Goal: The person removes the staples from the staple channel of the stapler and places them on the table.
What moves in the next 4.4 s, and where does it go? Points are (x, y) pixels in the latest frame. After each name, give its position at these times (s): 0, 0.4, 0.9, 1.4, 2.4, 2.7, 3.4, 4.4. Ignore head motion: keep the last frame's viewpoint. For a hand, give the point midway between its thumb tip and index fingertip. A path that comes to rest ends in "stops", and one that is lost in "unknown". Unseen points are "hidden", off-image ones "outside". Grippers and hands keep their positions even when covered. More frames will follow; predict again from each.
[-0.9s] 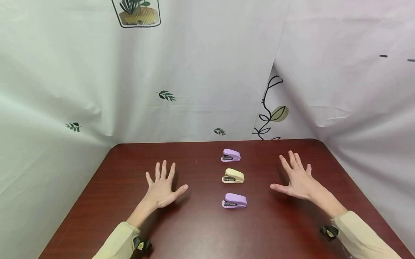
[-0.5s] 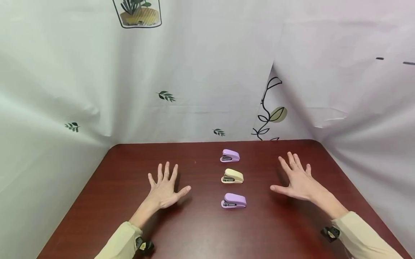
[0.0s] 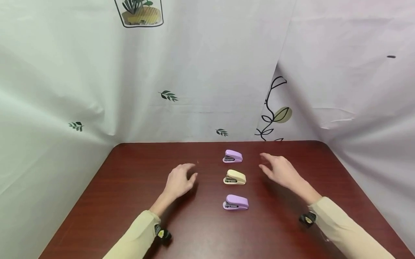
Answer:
left hand: (193, 172) (210, 164) (222, 160) stops
right hand: (259, 162) (242, 158) (234, 154) (229, 154) (234, 151) (240, 150) (250, 155) (231, 159)

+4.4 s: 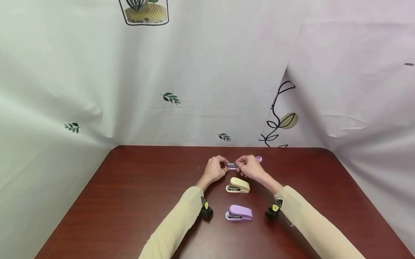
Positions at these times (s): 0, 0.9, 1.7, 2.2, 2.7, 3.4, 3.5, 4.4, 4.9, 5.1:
purple stapler: (234, 166) (232, 166) (232, 167) (231, 167) (231, 167) (241, 166) stops
strip of staples: hidden hidden hidden (230, 165) (231, 165) (245, 155) (249, 154) (266, 165) (265, 167) (264, 168)
right hand: (235, 165) (233, 166) (232, 166) (231, 165) (232, 163) (246, 155) (250, 154) (268, 164) (267, 169) (267, 168)

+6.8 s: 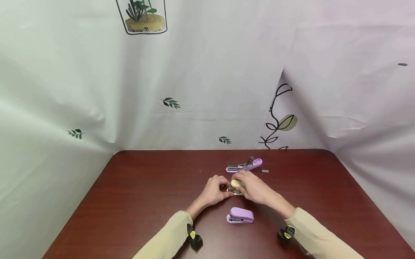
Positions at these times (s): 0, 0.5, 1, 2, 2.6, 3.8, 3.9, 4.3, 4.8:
yellow stapler: (236, 189) (239, 189) (242, 189) (247, 189) (245, 189) (234, 191) stops
right hand: (234, 186) (242, 184) (249, 184) (259, 188) (254, 184) (233, 192) (233, 192) stops

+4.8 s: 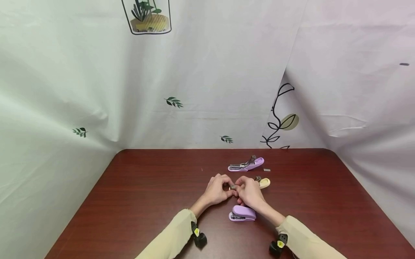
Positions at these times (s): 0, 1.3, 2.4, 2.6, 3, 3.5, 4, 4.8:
yellow stapler: (234, 189) (249, 187) stops
strip of staples: (233, 187) (264, 175) (273, 188) stops
left hand: (233, 193) (233, 193) (233, 193) (233, 193) (233, 193) (232, 191) (230, 215) (232, 219)
right hand: (233, 188) (264, 177) (274, 189) (273, 190) (273, 191) (276, 190) (240, 211) (235, 210)

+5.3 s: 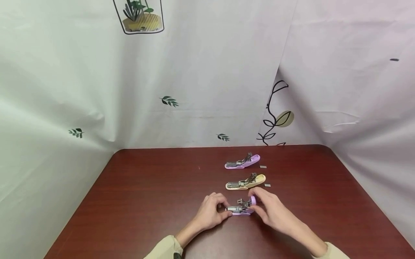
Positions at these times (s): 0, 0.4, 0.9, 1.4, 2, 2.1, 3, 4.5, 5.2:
strip of staples: hidden hidden hidden hidden (232, 208) (232, 208) (231, 209) (241, 204) (260, 202)
right hand: (247, 206) (256, 207) (262, 210) (256, 207) (233, 214) (232, 215) (231, 214) (242, 208) (262, 205)

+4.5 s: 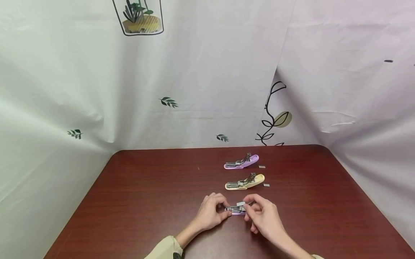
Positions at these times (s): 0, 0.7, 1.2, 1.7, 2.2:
purple stapler: (240, 211) (247, 209) stops
strip of staples: (241, 204) (260, 201) (273, 201) (279, 205) (277, 208)
right hand: (241, 208) (261, 204) (276, 204) (281, 207) (280, 210)

